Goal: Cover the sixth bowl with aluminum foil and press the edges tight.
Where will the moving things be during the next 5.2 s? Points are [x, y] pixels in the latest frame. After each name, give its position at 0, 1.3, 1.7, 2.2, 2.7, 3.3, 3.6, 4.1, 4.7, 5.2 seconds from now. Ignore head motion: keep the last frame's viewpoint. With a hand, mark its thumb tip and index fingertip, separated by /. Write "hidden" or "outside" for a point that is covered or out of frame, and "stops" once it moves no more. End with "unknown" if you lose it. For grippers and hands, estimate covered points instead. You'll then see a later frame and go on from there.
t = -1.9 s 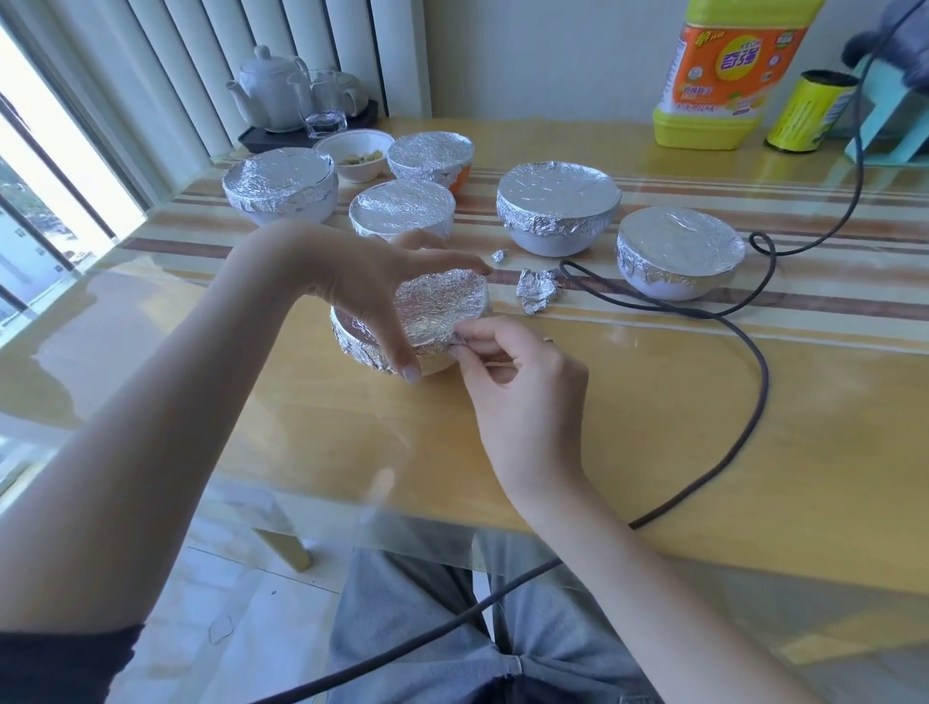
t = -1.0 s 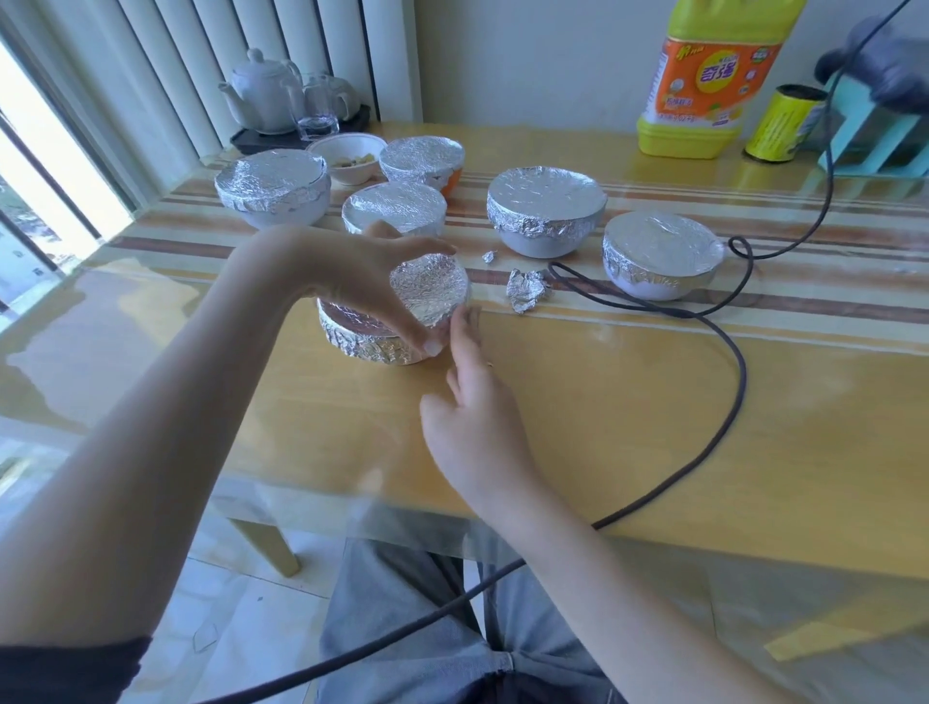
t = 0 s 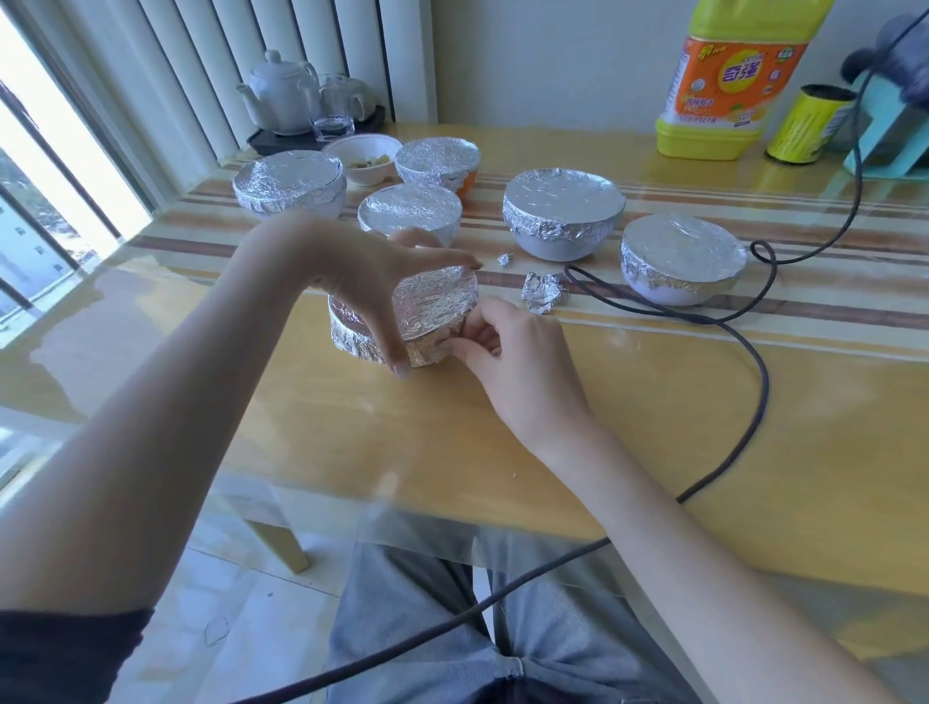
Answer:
white bowl covered with aluminum foil: [405, 308] [390, 311] [386, 310] [384, 313] [385, 313] [385, 315] [384, 315] [381, 313] [381, 312] [367, 321]
left hand: [405, 385]/[481, 259] [472, 296]/[425, 233] [410, 384]/[476, 274] unknown
right hand: [439, 342]/[461, 345] [423, 371]/[478, 288] [427, 339]/[449, 308] [456, 315]/[463, 309] [436, 306]/[462, 274] [450, 281]/[478, 276] [461, 248]/[459, 256] [439, 305]/[448, 282] [458, 283]/[459, 267] [442, 366]/[452, 313]

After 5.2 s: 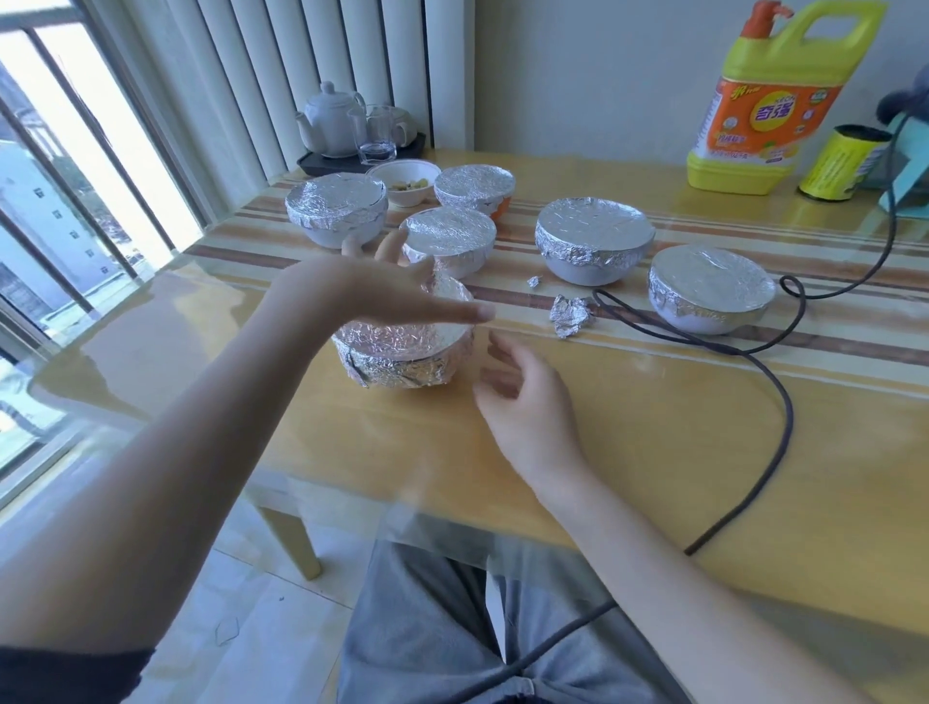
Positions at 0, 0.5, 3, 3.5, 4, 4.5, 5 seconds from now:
white bowl covered with aluminum foil: [404, 332] [401, 331] [378, 338] [377, 337] [378, 337] stops
left hand: [490, 316]/[439, 256] [438, 396]/[486, 286] unknown
right hand: [471, 380]/[483, 329] [455, 353]/[466, 351] [399, 385]/[425, 383] [424, 379]/[467, 381] [484, 295]/[475, 303] [437, 245]/[402, 267] [449, 405]/[448, 394]

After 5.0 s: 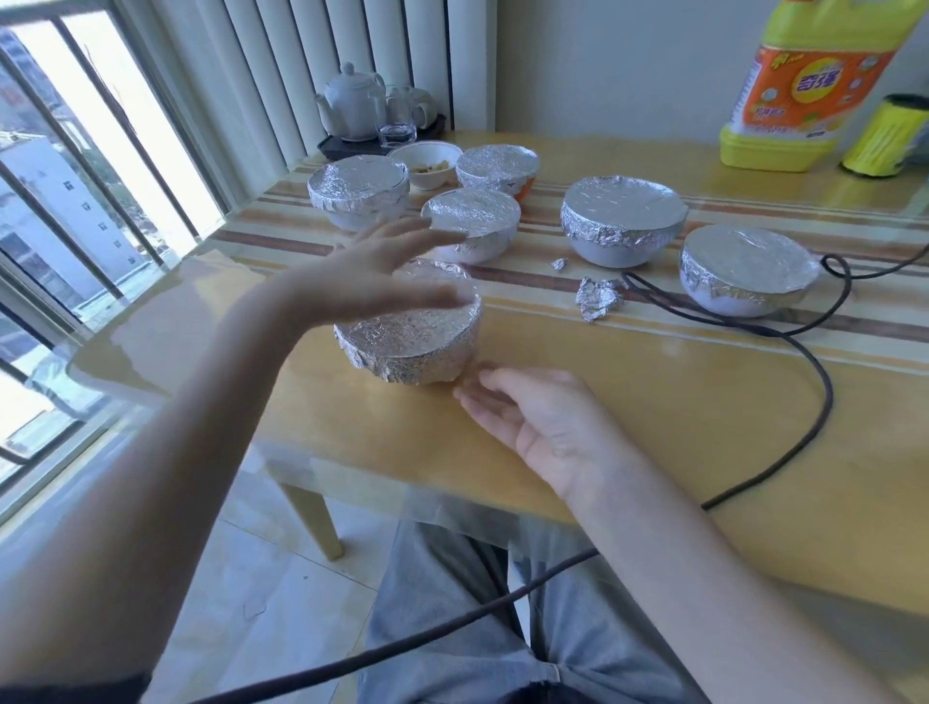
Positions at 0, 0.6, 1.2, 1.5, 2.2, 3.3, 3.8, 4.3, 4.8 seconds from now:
left hand: [472, 296]/[475, 235] [480, 343]/[496, 280] [482, 345]/[495, 280] [481, 333]/[488, 281] [495, 317]/[445, 267] [419, 398]/[482, 279] [411, 395]/[480, 278] [420, 400]/[471, 276] [381, 423]/[448, 241]
right hand: [475, 388]/[474, 377] [461, 356]/[464, 361] [466, 360]/[453, 354] [470, 372]/[452, 322] [513, 227]/[479, 261] [457, 364]/[458, 326] [470, 351]/[485, 321] [453, 334]/[491, 335] [414, 398]/[449, 293]

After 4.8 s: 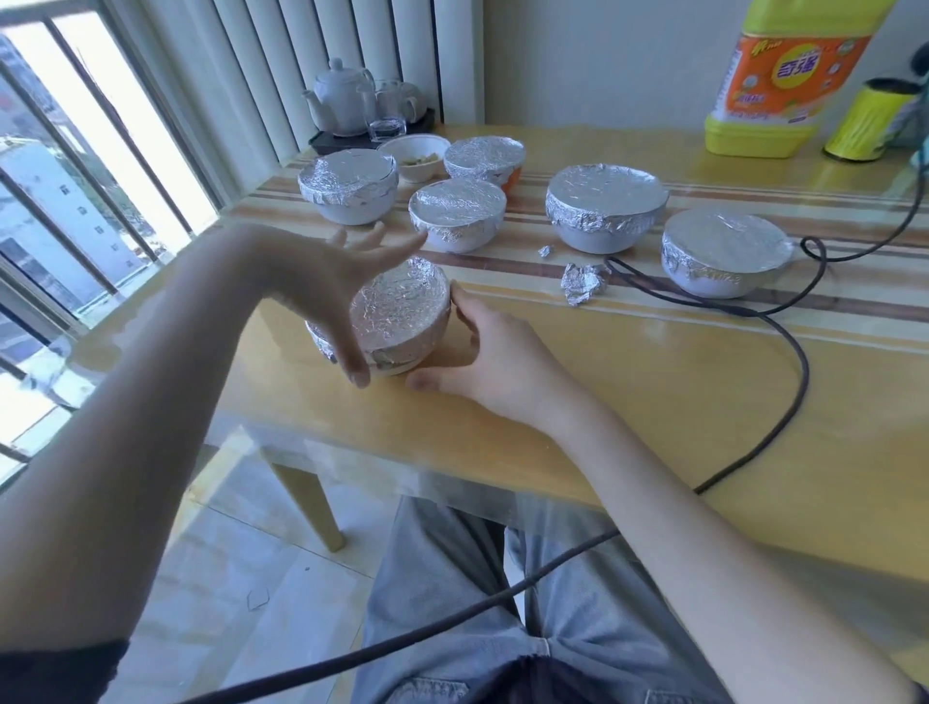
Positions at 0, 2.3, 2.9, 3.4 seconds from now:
white bowl covered with aluminum foil: [382, 315] [390, 303] [395, 297] [352, 252]
left hand: [368, 400]/[433, 228] [271, 266]/[345, 265] [261, 286]/[314, 281] [227, 222]/[302, 247]
right hand: [401, 379]/[435, 280] [499, 273]/[489, 269] [510, 265]/[491, 279] [450, 232]/[416, 243]

